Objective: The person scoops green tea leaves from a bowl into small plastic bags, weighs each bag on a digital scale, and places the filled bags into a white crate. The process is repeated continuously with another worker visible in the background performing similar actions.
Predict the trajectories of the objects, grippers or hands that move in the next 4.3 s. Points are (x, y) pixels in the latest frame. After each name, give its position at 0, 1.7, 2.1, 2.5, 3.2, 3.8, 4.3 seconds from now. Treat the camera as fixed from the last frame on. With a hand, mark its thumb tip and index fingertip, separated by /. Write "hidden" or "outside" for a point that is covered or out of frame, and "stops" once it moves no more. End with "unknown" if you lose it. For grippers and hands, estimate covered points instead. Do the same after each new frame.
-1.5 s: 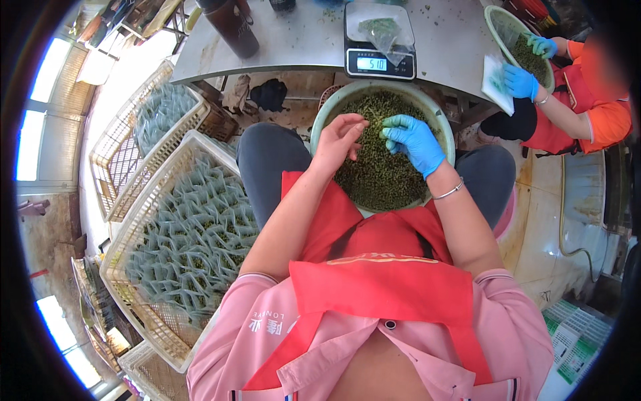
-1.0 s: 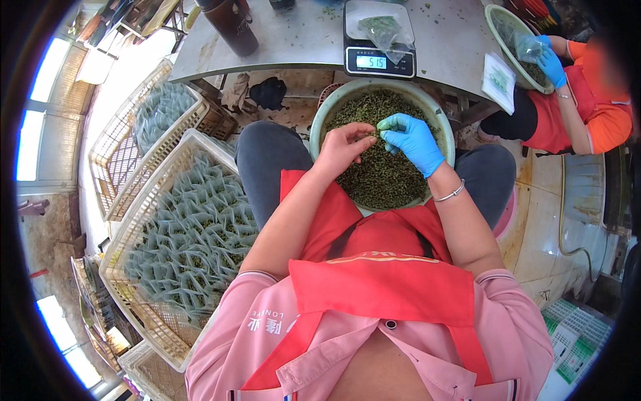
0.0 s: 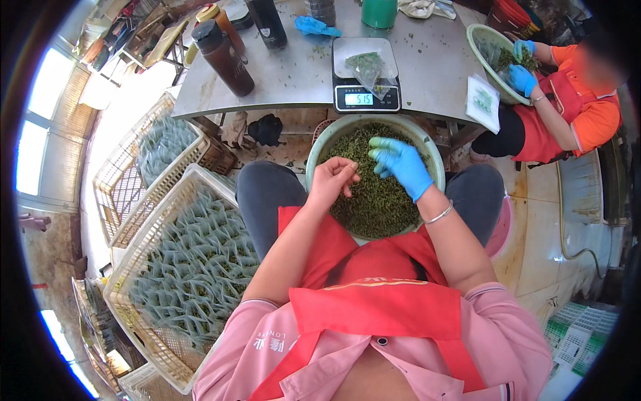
small clear plastic bag of green leaves: (367, 69) (324, 99) (322, 99) (314, 100) (132, 336) hidden hidden
small clear plastic bag: hidden hidden hidden (479, 89) (414, 87) (380, 121) (362, 172)
left hand: (356, 166)/(356, 169) (327, 121)/(311, 102) (316, 124)/(311, 100) (311, 110)/(301, 105) (135, 330)/(135, 332) (168, 323)/(160, 323) (336, 189)/(337, 184)
right hand: (376, 153)/(372, 141) (333, 117)/(331, 115) (325, 125)/(316, 117) (467, 98)/(485, 89) (435, 100)/(429, 95) (406, 128)/(395, 120) (395, 151)/(374, 155)

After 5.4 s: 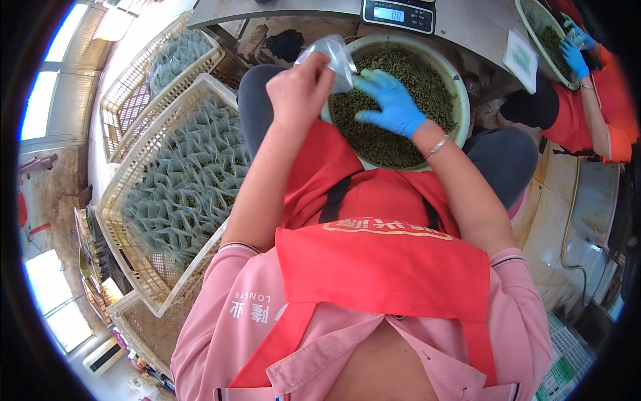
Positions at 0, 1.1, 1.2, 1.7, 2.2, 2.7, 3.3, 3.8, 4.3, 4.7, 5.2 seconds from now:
small clear plastic bag: (333, 60) (377, 73) (385, 76) (389, 77) (386, 71) (392, 82) (382, 79) (390, 83) (391, 86) stops
handful of green leaves: hidden (420, 88) (421, 95) (407, 77) (401, 81) (403, 91) (403, 88) (399, 91) (396, 96) (398, 95) (395, 91)
left hand: (327, 70)/(324, 64) (362, 71)/(360, 71) (370, 72)/(366, 71) (384, 76)/(375, 77) (385, 78)/(377, 75) (386, 79)/(379, 77) (385, 84)/(379, 81) (382, 81)/(377, 81) (379, 83)/(372, 80) (381, 88)/(375, 82) (377, 82)/(372, 78)
right hand: (358, 117)/(354, 84) (420, 76)/(417, 71) (426, 76)/(420, 73) (416, 55)/(415, 52) (402, 69)/(404, 55) (397, 80)/(400, 74) (398, 89)/(401, 76) (402, 82)/(401, 66) (402, 86)/(398, 84) (391, 93)/(396, 89) (407, 86)/(404, 79)

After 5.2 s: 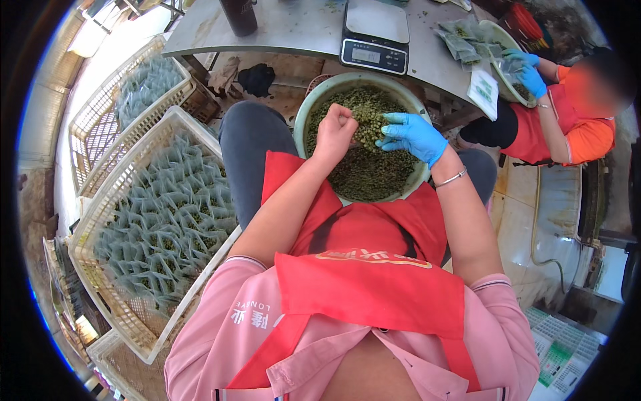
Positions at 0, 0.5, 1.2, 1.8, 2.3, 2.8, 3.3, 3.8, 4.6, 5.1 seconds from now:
small clear plastic bag: (363, 128) (364, 126) (363, 138) (362, 118) (363, 124) (396, 26) (383, 29) stops
left hand: (353, 122)/(348, 118) (355, 128)/(349, 123) (363, 134)/(361, 129) (359, 140)/(349, 107) (354, 139)/(356, 110) (304, 77)/(298, 63) (345, 112)/(345, 103) (363, 131)/(360, 126) (364, 116)/(364, 97) (369, 134)/(370, 120)
right hand: (384, 127)/(378, 118) (366, 131)/(365, 128) (369, 154)/(358, 144) (392, 130)/(385, 108) (370, 149)/(359, 130) (403, 44)/(397, 28) (376, 120)/(381, 105) (378, 117)/(377, 112) (382, 112)/(378, 105) (389, 89)/(390, 72)

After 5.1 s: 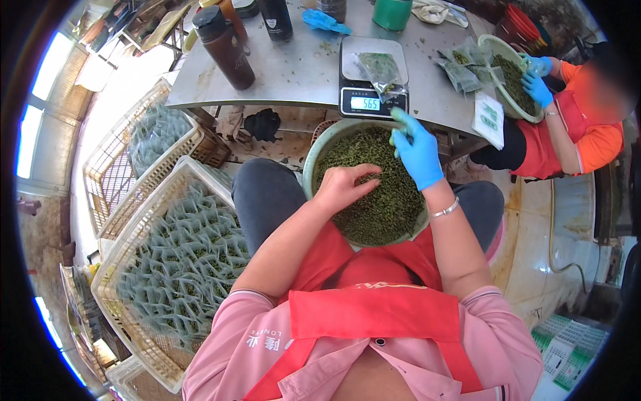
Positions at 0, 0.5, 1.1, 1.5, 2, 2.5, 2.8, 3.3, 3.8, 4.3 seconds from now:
left hand: (374, 184)/(375, 169) (367, 168)/(367, 155) (375, 181)/(374, 173) (370, 173)/(369, 166) (378, 160)/(379, 139) (379, 163)/(376, 158) (355, 96)/(349, 86) (402, 67)/(397, 46) (389, 57)/(388, 41) (375, 169)/(375, 163)
right hand: (392, 136)/(392, 118) (393, 139)/(392, 133) (389, 160)/(389, 148) (389, 93)/(395, 86) (386, 147)/(384, 142) (392, 158)/(392, 153) (394, 102)/(402, 92) (389, 88)/(395, 85) (414, 111)/(415, 106) (384, 155)/(383, 149)

